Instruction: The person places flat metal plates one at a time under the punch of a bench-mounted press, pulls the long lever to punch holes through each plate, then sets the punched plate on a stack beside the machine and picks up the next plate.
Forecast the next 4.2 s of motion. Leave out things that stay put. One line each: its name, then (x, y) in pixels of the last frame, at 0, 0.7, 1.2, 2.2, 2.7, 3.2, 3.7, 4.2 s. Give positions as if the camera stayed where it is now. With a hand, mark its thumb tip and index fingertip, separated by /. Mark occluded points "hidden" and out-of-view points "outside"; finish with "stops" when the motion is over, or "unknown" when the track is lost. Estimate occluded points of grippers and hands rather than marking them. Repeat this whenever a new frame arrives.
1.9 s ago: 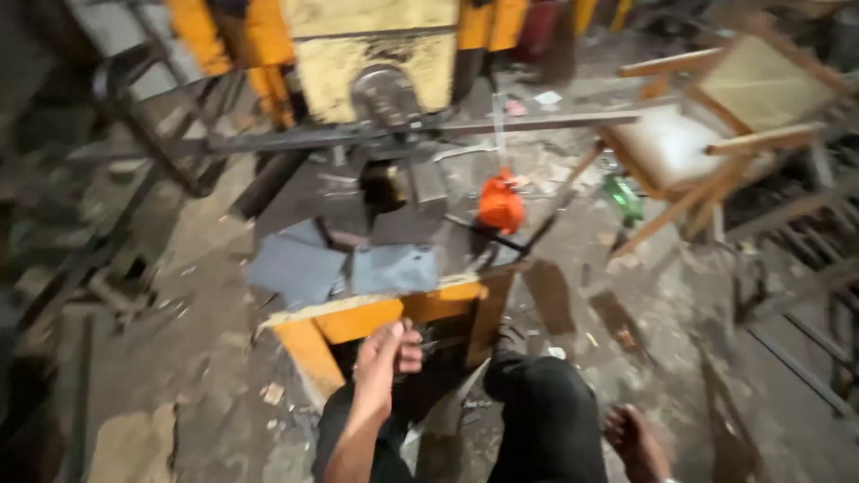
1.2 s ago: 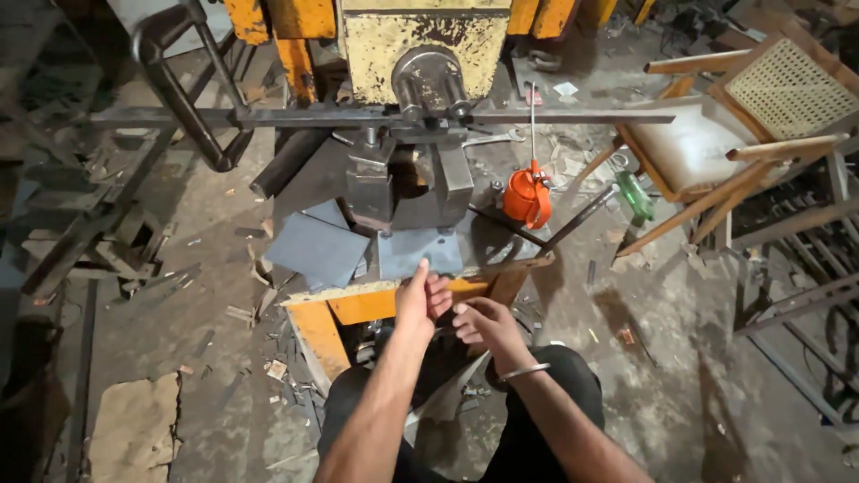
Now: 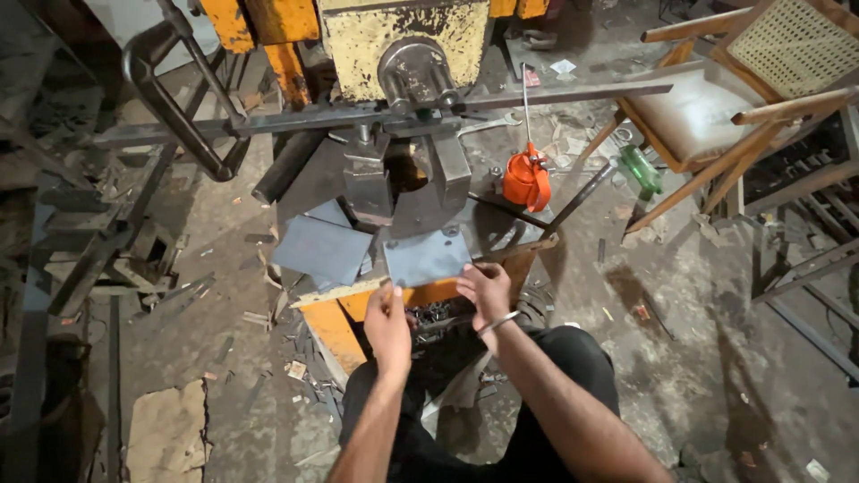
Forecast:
grey metal plate with punched holes: (428, 258) (453, 254) (441, 150) (434, 127) (434, 128) (443, 126) (439, 128) (431, 120)
left hand: (397, 290)/(394, 283) (411, 258)/(427, 275) (390, 288)/(414, 294) (260, 237)/(249, 239) (265, 241)/(253, 241) (269, 241)/(263, 241) (256, 239)/(250, 239) (256, 238)/(251, 240)
right hand: (468, 264)/(473, 264) (466, 266)/(462, 237) (458, 157)/(460, 165) (439, 134)/(441, 137) (439, 135)/(441, 134) (445, 133)/(445, 131) (443, 136)/(440, 135) (435, 126)/(432, 128)

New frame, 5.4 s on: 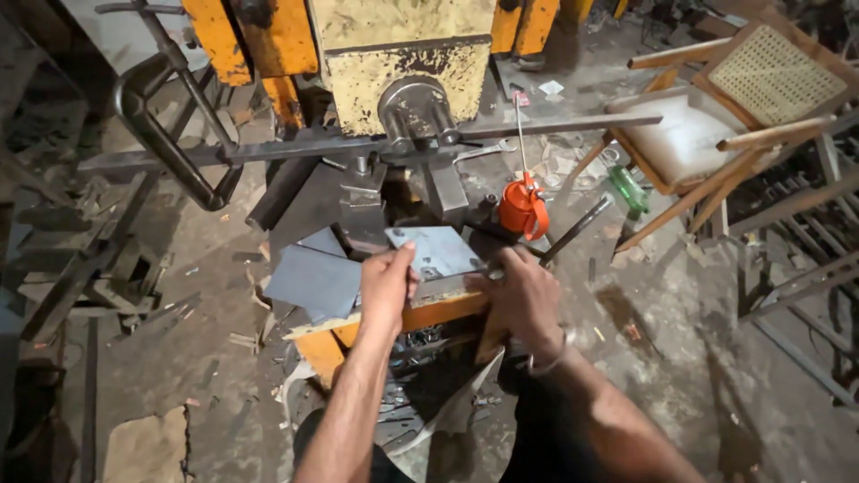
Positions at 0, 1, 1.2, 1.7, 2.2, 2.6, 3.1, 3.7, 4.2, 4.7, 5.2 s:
grey metal plate with punched holes: (435, 252) (456, 152) (448, 155) (442, 158) (448, 151) (445, 150) (442, 147) (442, 155) (448, 290) (430, 263) (452, 279)
grey metal plate: (313, 280) (313, 280) (313, 280) (313, 280) (313, 280) (313, 280) (313, 280) (313, 280) (313, 280) (333, 275) (335, 275)
left hand: (412, 242)/(416, 267) (415, 446)/(425, 451) (414, 436)/(423, 443) (422, 440)/(431, 446) (421, 428)/(430, 432) (422, 428)/(431, 431) (427, 428)/(439, 431) (373, 397)/(389, 400) (376, 334)/(357, 269) (351, 324)/(358, 254) (359, 320)/(349, 250)
right hand: (470, 276)/(485, 261) (457, 157)/(455, 153) (448, 156)/(450, 154) (440, 163)/(440, 160) (447, 152)/(449, 153) (441, 151)/(445, 155) (440, 147)/(443, 151) (446, 161)/(441, 164) (460, 283)/(469, 286) (439, 266)/(456, 246) (463, 287)/(465, 284)

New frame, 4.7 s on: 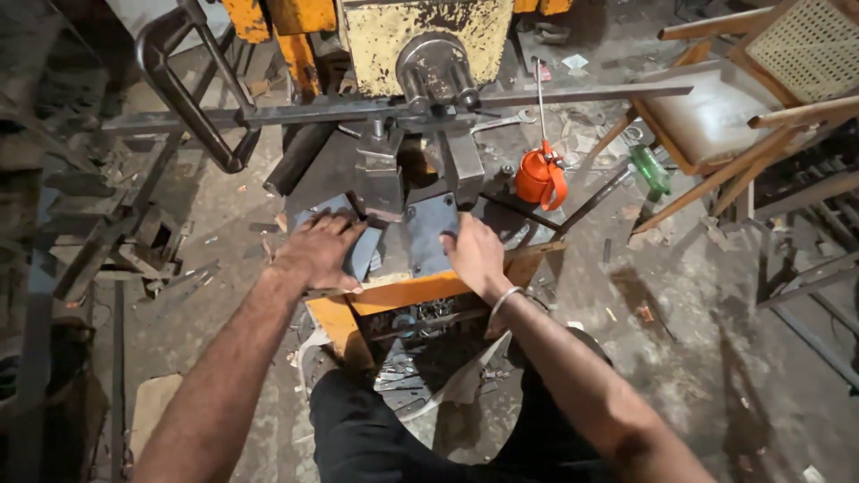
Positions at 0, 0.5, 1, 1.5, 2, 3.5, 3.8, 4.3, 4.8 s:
grey metal plate with punched holes: (434, 235) (455, 253) (443, 229) stops
grey metal plate: (336, 244) (337, 244) (366, 211) (470, 151) (464, 126) (457, 109) (456, 106) (453, 107) (462, 173)
left hand: (353, 293)/(360, 224) (360, 290)/(352, 220) (399, 240)/(364, 190) (401, 236)/(379, 215) (412, 418)/(403, 399) (416, 399)/(410, 385) (419, 390)/(416, 377) (422, 391)/(418, 376) (400, 313)/(415, 317)
right hand: (443, 239)/(461, 218) (466, 261)/(469, 258) (449, 267)/(455, 257) (471, 164)/(474, 159) (466, 139)/(461, 138) (457, 115)/(458, 117) (454, 114)/(453, 111) (453, 113)/(447, 110) (472, 191)/(476, 191)

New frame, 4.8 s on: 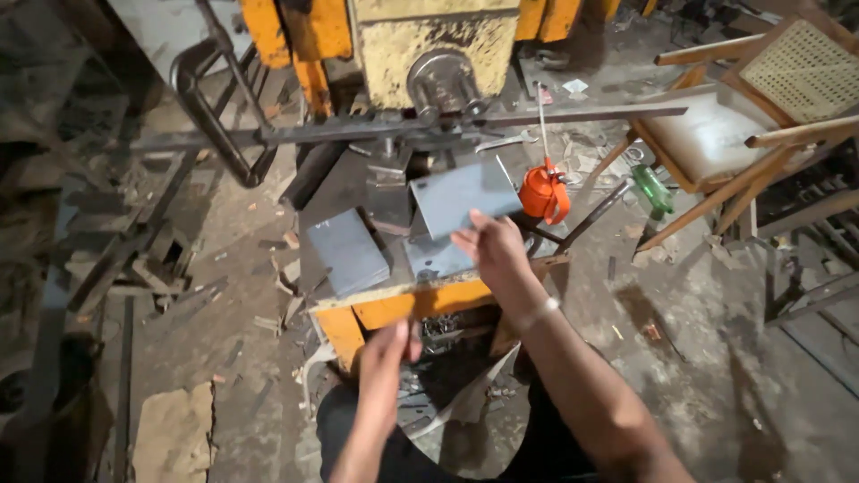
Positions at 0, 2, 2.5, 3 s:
grey metal plate: (466, 196) (462, 151) (471, 137) (466, 138)
right hand: (475, 213)/(479, 212) (465, 157)/(465, 157) (474, 141)/(468, 144) (469, 144)/(464, 148)

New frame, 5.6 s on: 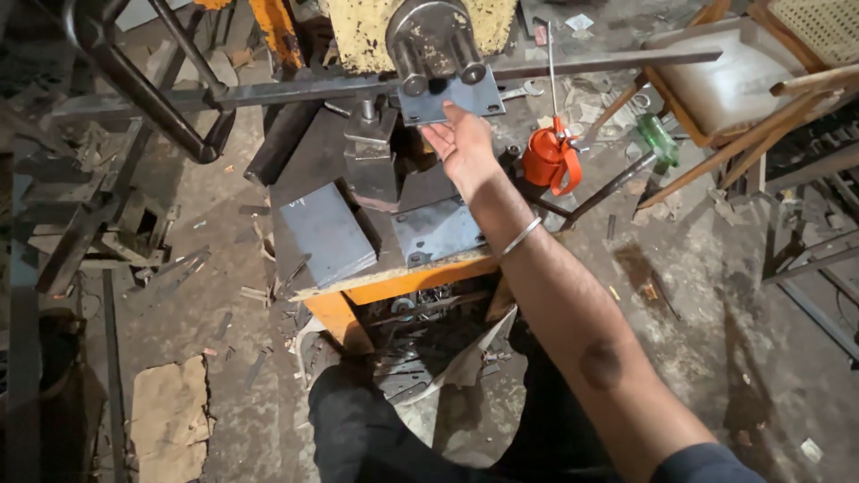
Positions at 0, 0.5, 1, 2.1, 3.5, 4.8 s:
right hand: (449, 103)/(442, 102) (451, 102)/(447, 103) (456, 101)/(452, 105) (470, 152)/(479, 143) (465, 102)/(468, 105) (464, 98)/(461, 106)

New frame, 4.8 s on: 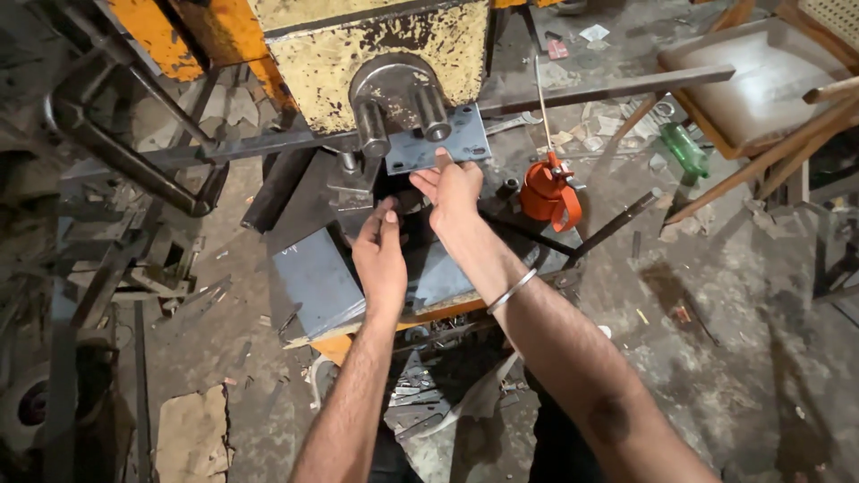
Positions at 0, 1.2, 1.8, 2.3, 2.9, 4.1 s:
grey metal plate: (438, 140) (435, 137) (436, 171) (438, 283) (423, 275) (423, 275)
grey metal plate: (319, 280) (319, 280) (319, 280) (319, 280) (313, 293) (443, 137)
left hand: (389, 213)/(389, 201) (375, 261)/(376, 247) (310, 295)/(312, 281) (338, 322)/(294, 259) (325, 354)/(292, 260) (332, 320)/(296, 289)
right hand: (439, 148)/(438, 155) (436, 146)/(437, 150) (442, 193)/(438, 195) (445, 306)/(444, 304) (407, 334)/(408, 343) (431, 150)/(431, 148)

